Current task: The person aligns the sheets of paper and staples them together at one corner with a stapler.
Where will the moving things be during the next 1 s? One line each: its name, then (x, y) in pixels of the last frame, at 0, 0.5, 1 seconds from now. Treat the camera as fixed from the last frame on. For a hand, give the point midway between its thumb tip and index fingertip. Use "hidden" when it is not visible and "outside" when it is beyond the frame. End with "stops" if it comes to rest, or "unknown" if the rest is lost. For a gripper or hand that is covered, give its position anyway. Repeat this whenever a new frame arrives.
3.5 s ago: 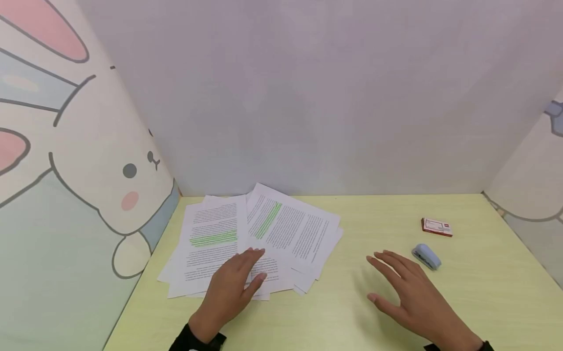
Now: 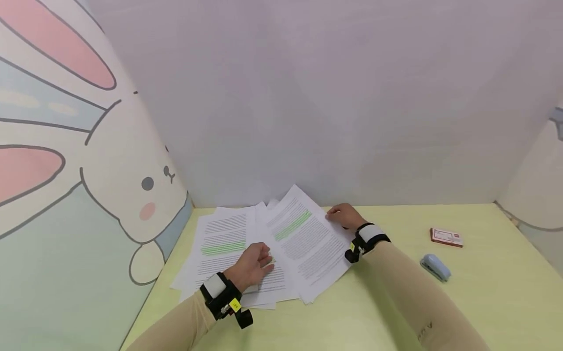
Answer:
left hand: (270, 248) (269, 241) (272, 234)
right hand: (330, 216) (335, 223) (339, 227)

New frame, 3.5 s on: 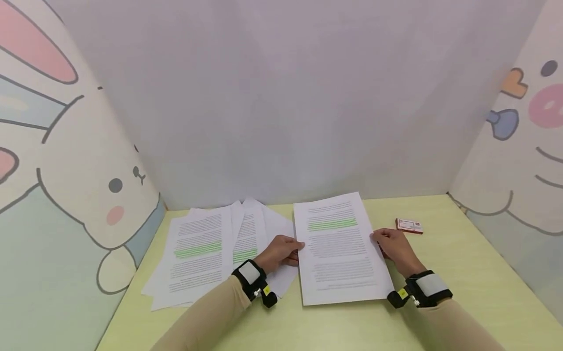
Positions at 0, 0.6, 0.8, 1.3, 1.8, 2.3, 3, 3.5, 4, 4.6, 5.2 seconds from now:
printed sheet with green highlight: (338, 247) (322, 258) (326, 254) (334, 256) (333, 260) (332, 259) (334, 260) (337, 259) stops
left hand: (309, 246) (293, 259) (296, 252) (301, 255) (295, 265) (298, 264) (299, 263) (300, 262) (300, 261) (272, 243) (259, 240)
right hand: (375, 235) (358, 242) (361, 242) (368, 247) (368, 251) (367, 251) (369, 253) (363, 248) (366, 247) (348, 239) (286, 247)

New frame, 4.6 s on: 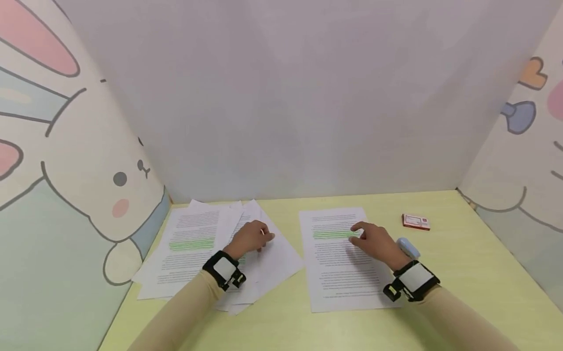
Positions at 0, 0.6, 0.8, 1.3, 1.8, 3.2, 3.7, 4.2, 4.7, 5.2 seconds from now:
printed sheet with green highlight: (239, 248) (239, 248) (239, 248) (239, 248) (239, 248) (233, 257) (243, 253) (255, 251) (267, 250) (270, 247)
left hand: (275, 238) (262, 235) (250, 232) (244, 234) (247, 237) (250, 235) (249, 235) (249, 234) (247, 233) (242, 225)
right hand: (353, 236) (290, 243) (278, 245) (262, 240) (262, 231) (262, 241) (277, 239) (293, 236) (305, 235) (311, 231)

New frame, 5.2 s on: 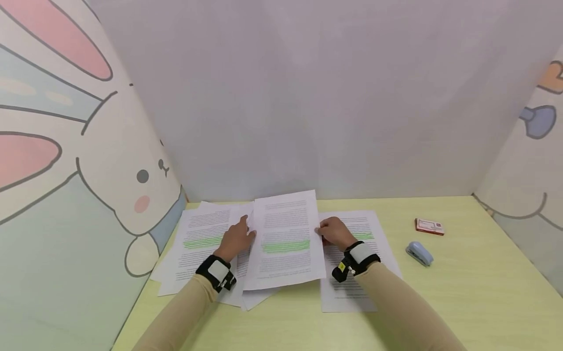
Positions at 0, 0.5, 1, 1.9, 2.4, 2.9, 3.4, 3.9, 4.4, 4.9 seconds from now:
printed sheet with green highlight: (285, 241) (284, 240) (284, 241) (308, 237) (329, 239) (347, 248) (356, 254) stops
left hand: (255, 224) (256, 223) (258, 228) (280, 226) (299, 226) (315, 234) (322, 243) stops
right hand: (322, 232) (318, 230) (316, 226) (340, 223) (363, 224) (380, 233) (388, 237) stops

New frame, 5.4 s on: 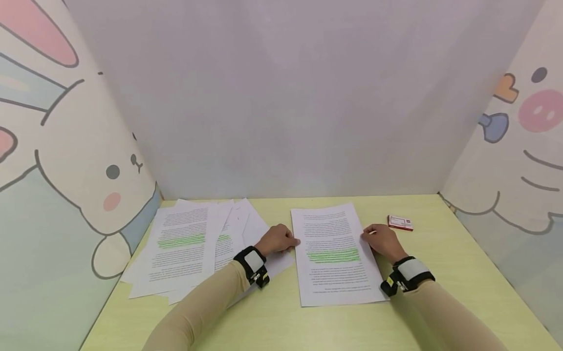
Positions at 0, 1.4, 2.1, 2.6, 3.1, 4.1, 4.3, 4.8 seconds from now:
printed sheet with green highlight: (180, 247) (180, 247) (180, 247) (184, 244) (192, 245) (234, 247) stops
left hand: (299, 245) (298, 245) (231, 219) (199, 234) (211, 235) (254, 238) (247, 231) (199, 232)
right hand: (366, 235) (366, 238) (347, 226) (311, 228) (266, 235) (269, 226) (272, 224) (275, 228)

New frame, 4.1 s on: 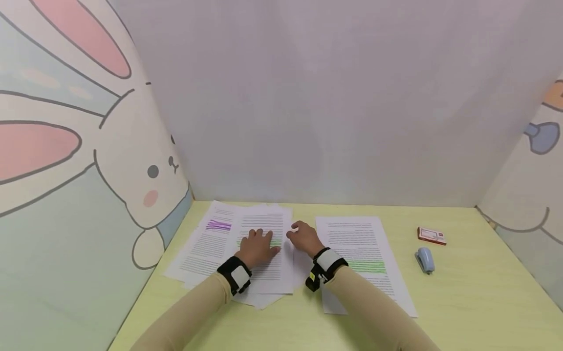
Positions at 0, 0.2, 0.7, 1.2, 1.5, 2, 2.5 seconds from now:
printed sheet with green highlight: (259, 249) (262, 249) (260, 249) (260, 250) (261, 250) (272, 251) (275, 247)
left hand: (278, 241) (271, 234) (225, 232) (232, 231) (235, 232) (245, 231) (256, 232)

